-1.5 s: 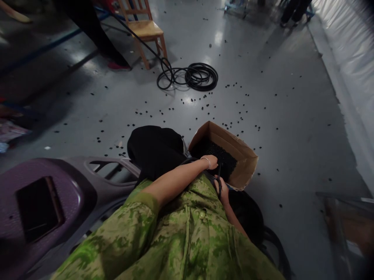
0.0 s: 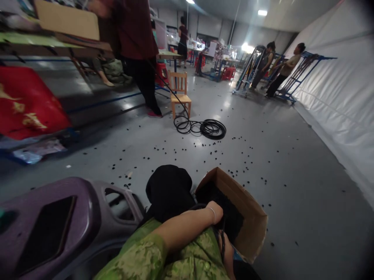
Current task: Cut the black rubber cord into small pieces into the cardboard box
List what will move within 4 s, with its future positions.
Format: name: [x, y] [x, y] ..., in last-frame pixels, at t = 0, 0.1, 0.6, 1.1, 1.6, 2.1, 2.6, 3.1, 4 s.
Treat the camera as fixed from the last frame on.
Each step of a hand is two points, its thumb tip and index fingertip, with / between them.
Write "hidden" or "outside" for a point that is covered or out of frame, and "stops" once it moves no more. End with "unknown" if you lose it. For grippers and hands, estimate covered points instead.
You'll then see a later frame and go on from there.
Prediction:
black-handled scissors: [223, 236] [223, 235] [226, 242] [227, 239] [225, 242] [223, 238] [223, 238] [226, 243] [227, 241]
left hand: [216, 218]/[218, 218] [216, 218]/[218, 218] [219, 215]/[218, 213] [221, 220]/[218, 218] [220, 223]/[218, 221] [216, 220]/[216, 217] [217, 216]/[217, 214] [224, 214]/[220, 212] [222, 218]/[219, 215]

